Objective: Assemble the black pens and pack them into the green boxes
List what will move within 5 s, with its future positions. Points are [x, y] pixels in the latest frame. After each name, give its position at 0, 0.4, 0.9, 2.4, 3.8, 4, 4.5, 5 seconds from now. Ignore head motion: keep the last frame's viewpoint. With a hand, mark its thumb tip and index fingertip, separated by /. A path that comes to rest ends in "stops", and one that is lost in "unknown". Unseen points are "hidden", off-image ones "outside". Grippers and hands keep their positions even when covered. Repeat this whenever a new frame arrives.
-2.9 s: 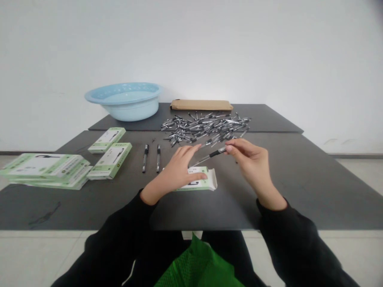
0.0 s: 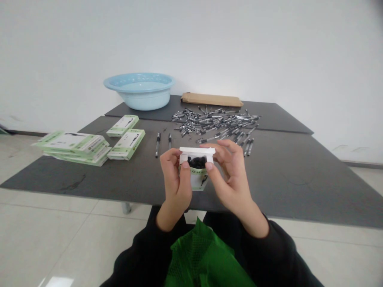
green and white pen box: [196, 166] [195, 170] [194, 171] [195, 169] [200, 170] [212, 161] [245, 161] [237, 164]
left hand: [184, 162]/[183, 152] [183, 163]/[188, 146] [181, 161]/[191, 153] [209, 180]/[178, 152] [213, 183]/[183, 154] [215, 184]/[195, 148] [181, 165]/[179, 153] [186, 166]/[190, 162]
right hand: [209, 165]/[212, 143] [205, 161]/[197, 155] [204, 172]/[192, 162] [205, 154]/[203, 144] [200, 185]/[205, 158] [195, 176]/[202, 155] [215, 166]/[214, 158] [216, 169]/[216, 163]

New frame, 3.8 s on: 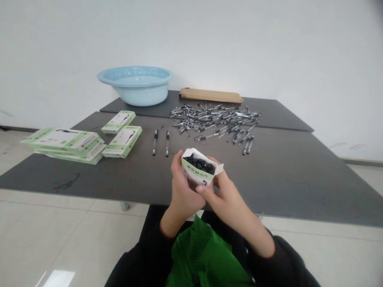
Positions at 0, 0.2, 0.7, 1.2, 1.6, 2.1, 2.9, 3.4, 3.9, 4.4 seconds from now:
green and white pen box: [199, 169] [211, 161] [246, 160] [237, 163] [231, 163] [225, 165] [225, 166] [227, 167] [225, 165] [224, 164]
left hand: [212, 182]/[182, 152] [214, 184]/[194, 147] [179, 164]/[177, 151] [185, 164]/[189, 161] [189, 175]/[196, 164] [234, 186]/[210, 147] [238, 180]/[208, 142] [242, 179]/[215, 144] [236, 174]/[210, 143] [237, 178]/[225, 154]
right hand: [198, 185]/[204, 157] [194, 176]/[201, 154] [214, 165]/[214, 157] [216, 168]/[215, 162] [213, 173]/[212, 166] [224, 184]/[228, 146] [230, 166]/[216, 150] [236, 167]/[222, 153] [227, 172]/[221, 157] [231, 173]/[225, 163]

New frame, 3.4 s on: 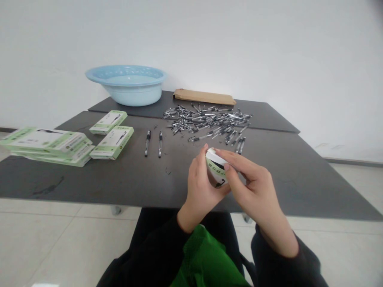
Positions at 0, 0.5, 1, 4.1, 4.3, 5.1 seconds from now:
green and white pen box: [217, 167] [215, 166] [214, 165] hidden [87, 126] [89, 121]
left hand: [232, 179]/[206, 146] [226, 174]/[201, 144] [227, 179]/[215, 155] [145, 179]/[154, 170] [144, 180]/[153, 170] [140, 176]/[149, 175]
right hand: [226, 168]/[213, 154] [218, 173]/[211, 158] [221, 173]/[215, 164] unknown

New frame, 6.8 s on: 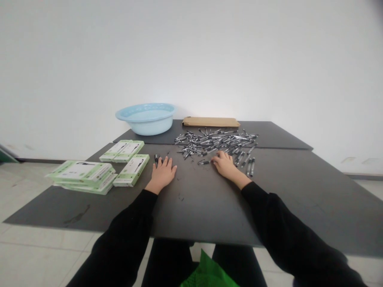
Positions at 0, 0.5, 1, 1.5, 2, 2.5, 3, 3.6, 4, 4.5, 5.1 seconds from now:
black pen: [208, 162] [207, 154] [202, 163] [200, 167] [200, 168] [200, 168] [200, 168] [205, 167] [209, 169] [211, 169] [173, 145]
clear pen cap: hidden hidden hidden hidden hidden hidden [236, 156] [241, 139] [232, 144] [227, 148] [242, 143]
left hand: [175, 165]/[171, 158] [188, 161]/[186, 152] [202, 150]/[205, 155] [202, 153]/[204, 160] [202, 154]/[204, 160] [204, 156]/[206, 162] [204, 157]/[206, 162] [210, 158]/[213, 160] [220, 165]/[223, 166] [222, 166]/[223, 168] [172, 135]/[178, 138]
right hand: [216, 163]/[212, 160] [216, 158]/[213, 158] [220, 158]/[214, 158] [240, 156]/[235, 155] [230, 161]/[225, 158] [238, 156]/[234, 154] [237, 157]/[235, 157] [243, 144]/[239, 142] [229, 145]/[230, 146] [222, 151]/[225, 152] [243, 145]/[241, 145]

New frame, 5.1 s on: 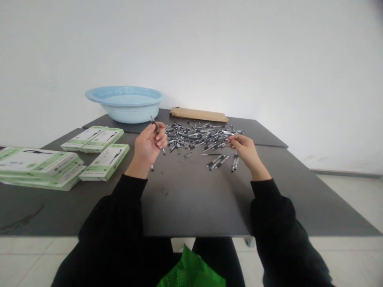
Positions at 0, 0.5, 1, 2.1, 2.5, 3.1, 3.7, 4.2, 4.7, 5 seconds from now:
black pen: [158, 136] [144, 132] [131, 133] [130, 135] [136, 135] [170, 151] [178, 156] [178, 158] [179, 160] [183, 161]
clear pen cap: [230, 138] [240, 143] [234, 146] stops
clear pen cap: hidden hidden hidden [166, 132] [164, 131] [195, 141] [196, 151] [195, 153] [193, 156] [195, 154]
left hand: [157, 124]/[164, 128] [140, 121]/[148, 124] [134, 121]/[138, 122] [132, 126]/[138, 129] [138, 128]/[144, 132] [180, 150]/[183, 155] [187, 157]/[190, 162] [187, 159]/[190, 162] stops
right hand: [231, 141]/[229, 140] [246, 145]/[242, 143] [240, 147]/[236, 147] [169, 134]/[170, 136] [167, 131]/[167, 132] [196, 143]/[196, 143] [196, 151]/[196, 151] [195, 153]/[196, 153] [193, 157]/[193, 158] [194, 155]/[194, 154]

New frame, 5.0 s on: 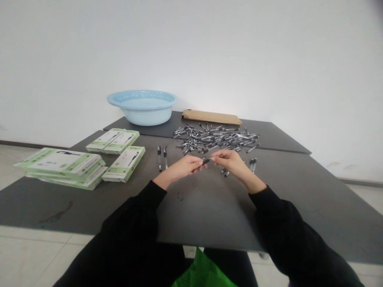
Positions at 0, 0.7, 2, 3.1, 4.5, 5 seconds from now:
black pen: [199, 165] [204, 162] [206, 158] [176, 153] [206, 153] [206, 154]
clear pen cap: [211, 159] [217, 153] [217, 152] hidden hidden hidden
left hand: [204, 163]/[204, 170] [207, 157]/[212, 170] [203, 156]/[204, 159] [185, 145]/[186, 151] [198, 157]/[197, 165] [199, 157]/[198, 165]
right hand: [210, 160]/[210, 159] [217, 150]/[215, 153] [217, 151]/[216, 154] [206, 157]/[200, 156] [220, 147]/[219, 145] [215, 152]/[213, 150]

